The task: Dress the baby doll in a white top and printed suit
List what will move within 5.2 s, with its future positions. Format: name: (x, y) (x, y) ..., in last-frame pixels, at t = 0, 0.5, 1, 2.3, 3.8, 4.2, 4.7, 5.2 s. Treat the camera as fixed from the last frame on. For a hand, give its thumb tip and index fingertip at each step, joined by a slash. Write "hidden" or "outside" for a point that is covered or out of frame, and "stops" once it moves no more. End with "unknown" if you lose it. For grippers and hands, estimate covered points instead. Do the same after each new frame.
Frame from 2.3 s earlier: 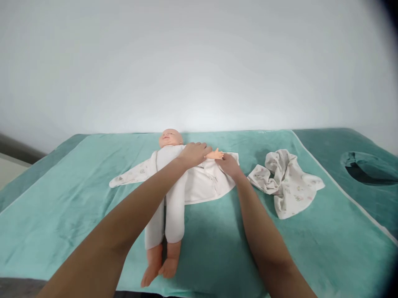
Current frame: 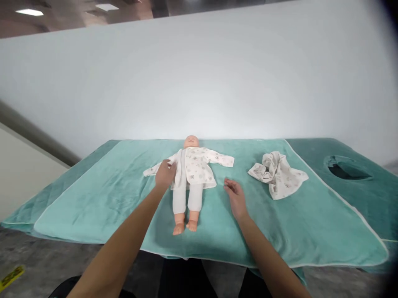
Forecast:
printed baby pants: (279, 174) (279, 174) (277, 174) (190, 208) (182, 209) (186, 193) (174, 207) (197, 208)
left hand: (174, 165)/(172, 165) (177, 163)/(176, 162) (185, 170)/(184, 165) (175, 177)/(178, 180) (171, 188)/(180, 167) (165, 176)/(174, 163) (161, 168)/(169, 160) (194, 200)/(200, 191)
right hand: (224, 187)/(224, 182) (222, 186)/(222, 181) (252, 181)/(253, 171) (218, 179)/(219, 180) (202, 213)/(193, 212) (198, 200)/(185, 192) (194, 236)/(190, 240) (193, 171)/(202, 174)

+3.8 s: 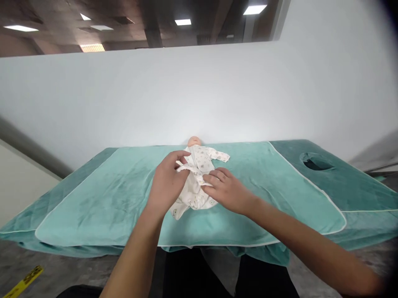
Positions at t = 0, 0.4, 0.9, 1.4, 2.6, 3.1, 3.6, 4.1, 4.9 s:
printed baby pants: (193, 189) (193, 178) (182, 189) (196, 185) (197, 187) (189, 201) (189, 203) (196, 203) (201, 210)
left hand: (185, 172)/(191, 156) (181, 162)/(188, 153) (171, 163)/(177, 157) (202, 181)/(205, 177) (206, 194)/(207, 189) (197, 184)/(201, 178) (195, 185)/(203, 187) (194, 189)/(200, 188) (205, 196)/(207, 196)
right hand: (207, 193)/(200, 193) (203, 185)/(193, 179) (203, 206)/(200, 210) (200, 160)/(207, 162) (205, 159)/(202, 171) (202, 181)/(200, 186) (203, 206)/(192, 199) (199, 213)/(195, 208) (211, 194)/(208, 194)

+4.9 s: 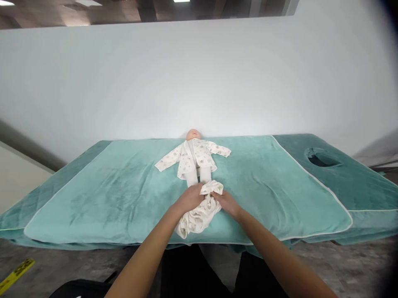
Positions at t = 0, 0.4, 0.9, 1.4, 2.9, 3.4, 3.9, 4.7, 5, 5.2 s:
baby doll: (197, 166) (198, 164) (201, 160) (202, 158) (199, 154) (197, 159) (197, 161) (195, 165) stops
printed baby pants: (200, 212) (200, 201) (205, 193) (202, 184) (199, 177) (196, 183) (197, 195) (193, 205) (194, 199) (192, 195)
left hand: (205, 194)/(207, 193) (201, 182)/(204, 179) (210, 180)/(210, 175) (206, 170)/(204, 168) (193, 158)/(197, 162) (189, 167)/(193, 168) (195, 185)/(196, 186) (185, 195)/(185, 198) (187, 186)/(188, 188) (180, 179)/(182, 187)
right hand: (211, 191)/(207, 191) (216, 185)/(214, 183) (219, 177)/(217, 174) (224, 173)/(222, 171) (200, 159)/(197, 163) (196, 164)/(194, 166) unknown

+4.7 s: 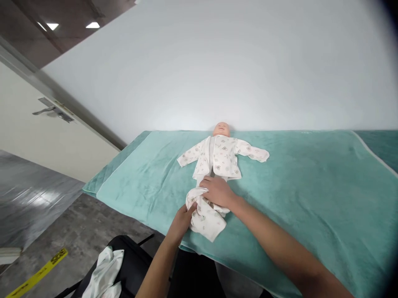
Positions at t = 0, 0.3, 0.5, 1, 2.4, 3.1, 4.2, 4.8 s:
printed baby pants: (206, 214) (206, 209) (204, 206) (201, 209) (201, 210) (200, 209) (208, 184) (208, 183)
left hand: (197, 202)/(199, 202) (199, 193)/(204, 192) (193, 184)/(197, 191) (197, 169)/(194, 170) (193, 178)/(196, 177) (194, 179)/(190, 183) (205, 150)/(202, 151) (204, 150)/(205, 151)
right hand: (203, 193)/(201, 191) (205, 188)/(204, 186) (204, 188)/(207, 186) (215, 170)/(218, 171) (222, 188)/(224, 190) (222, 184)/(224, 186) (227, 157)/(228, 161) (225, 144)/(228, 148)

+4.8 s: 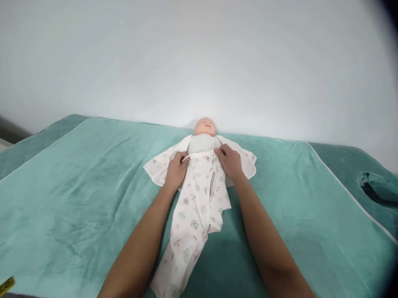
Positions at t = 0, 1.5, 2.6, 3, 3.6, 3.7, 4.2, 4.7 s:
printed baby pants: (196, 205) (204, 205) (203, 210) (205, 210) (202, 205) (202, 203) (201, 203) (204, 208)
left hand: (189, 158)/(189, 158) (190, 173)/(193, 167) (191, 166)/(186, 164) (192, 164)/(194, 158) (186, 152)/(188, 155) (186, 152)/(188, 155) (188, 156)/(187, 155) (189, 159)/(189, 159)
right hand: (218, 151)/(221, 156) (226, 166)/(230, 168) (226, 164)/(225, 158) (226, 162)/(227, 161) (215, 147)/(221, 152) (215, 145)/(221, 150) (223, 180)/(227, 183) (228, 230)/(227, 233)

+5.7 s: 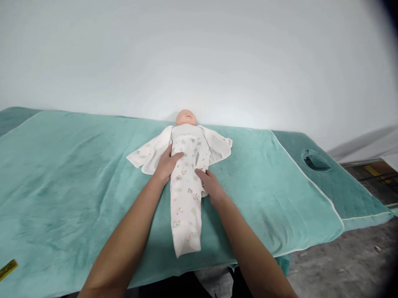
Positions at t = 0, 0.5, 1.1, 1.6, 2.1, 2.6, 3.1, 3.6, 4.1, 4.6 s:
printed baby pants: (188, 186) (190, 187) (185, 185) (180, 180) (192, 178) (200, 190) (203, 196) (203, 196) (197, 191) (194, 181)
left hand: (184, 154)/(181, 144) (187, 180)/(180, 165) (186, 204)/(177, 180) (176, 203)/(170, 181) (192, 206)/(195, 192) (205, 218)/(213, 202) (207, 242)/(205, 243) (194, 243)/(190, 222) (181, 140)/(179, 137) (179, 137)/(177, 140)
right hand: (197, 170)/(195, 171) (201, 167)/(198, 164) (201, 161)/(201, 160) (204, 165)/(205, 167) (213, 207)/(212, 203) (236, 238)/(233, 235) (237, 211)/(235, 213) (238, 205)/(236, 204) (202, 140)/(203, 142) (200, 140)/(202, 142)

